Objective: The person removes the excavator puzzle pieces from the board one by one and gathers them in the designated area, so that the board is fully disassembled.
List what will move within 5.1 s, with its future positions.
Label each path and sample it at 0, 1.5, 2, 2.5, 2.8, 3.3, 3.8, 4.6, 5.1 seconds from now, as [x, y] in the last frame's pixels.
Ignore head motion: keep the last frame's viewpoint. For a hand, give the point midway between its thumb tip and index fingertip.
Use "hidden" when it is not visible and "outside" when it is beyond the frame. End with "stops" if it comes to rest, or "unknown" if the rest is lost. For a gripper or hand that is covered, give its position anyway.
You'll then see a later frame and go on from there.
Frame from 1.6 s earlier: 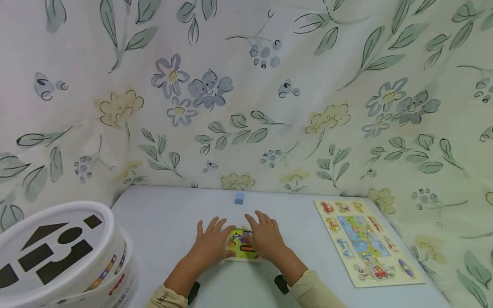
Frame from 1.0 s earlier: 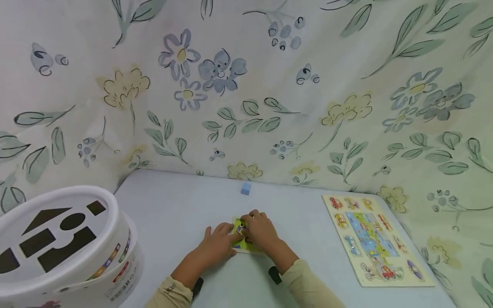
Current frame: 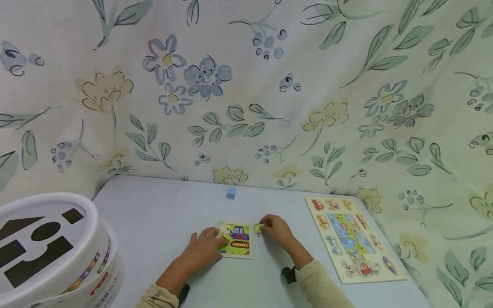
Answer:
green and blue cab-top puzzle piece: [238, 228] [235, 226] [268, 226] [269, 230] [268, 229] hidden hidden [272, 231] [272, 231]
green and blue corner puzzle piece: [246, 229] [246, 229] [246, 229] [246, 229] [246, 229] [246, 229] [246, 228] [285, 230] [286, 232]
right hand: [260, 228] [232, 228] [267, 225] [269, 230] [264, 229] [242, 236] [244, 232] [285, 227] [286, 230]

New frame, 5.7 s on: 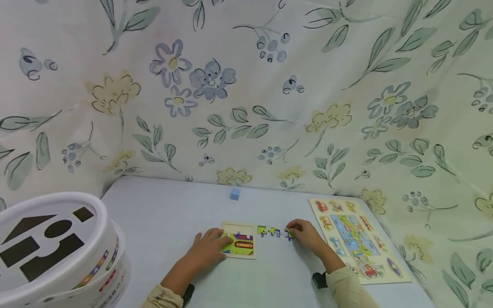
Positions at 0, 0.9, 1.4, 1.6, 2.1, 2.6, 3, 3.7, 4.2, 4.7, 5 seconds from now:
green and orange edge puzzle piece: [230, 236] [231, 237] [231, 235] [231, 235] [233, 233] [263, 241] [263, 243] hidden hidden hidden hidden
purple and red center puzzle piece: [240, 238] [240, 238] [240, 238] [240, 238] [240, 238] [240, 238] [240, 238] [239, 237] [240, 235] [240, 233] [247, 230]
right hand: [289, 230] [229, 239] [231, 237] [230, 236] [229, 233] [263, 236] [263, 240] [238, 237] [238, 237] [238, 234] [247, 229]

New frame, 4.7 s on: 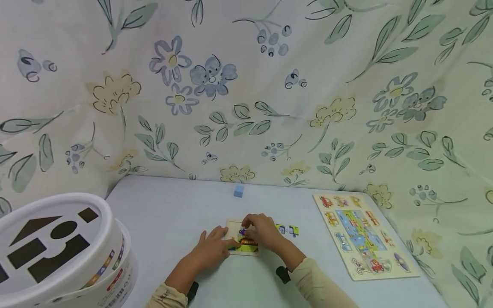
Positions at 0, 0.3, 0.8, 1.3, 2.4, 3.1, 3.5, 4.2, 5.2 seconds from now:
purple and red center puzzle piece: [244, 231] [251, 228] [282, 239] [283, 241] hidden [282, 240] stops
red and green edge puzzle piece: [253, 237] [253, 237] [253, 237] [253, 237] [252, 235] [271, 229] [296, 239] hidden [295, 242]
right hand: [242, 231] [251, 226] [282, 234] [280, 234] [254, 240] [270, 230] [297, 237] [276, 236] [234, 241]

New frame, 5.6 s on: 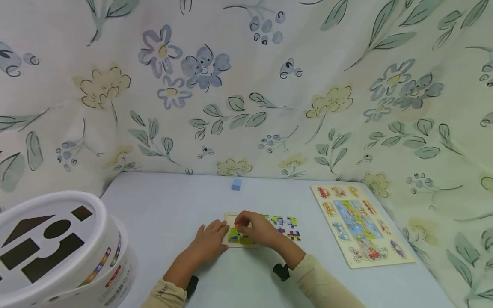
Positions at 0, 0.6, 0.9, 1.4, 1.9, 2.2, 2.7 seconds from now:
plain green corner puzzle piece: [234, 234] [268, 247] [267, 248] stops
green edge puzzle piece with track: [243, 240] [243, 240] [243, 240] [242, 239] [242, 239] [253, 236] [284, 248]
right hand: [236, 229] [269, 242] [267, 242] [244, 238] [243, 236] [257, 232] [288, 245]

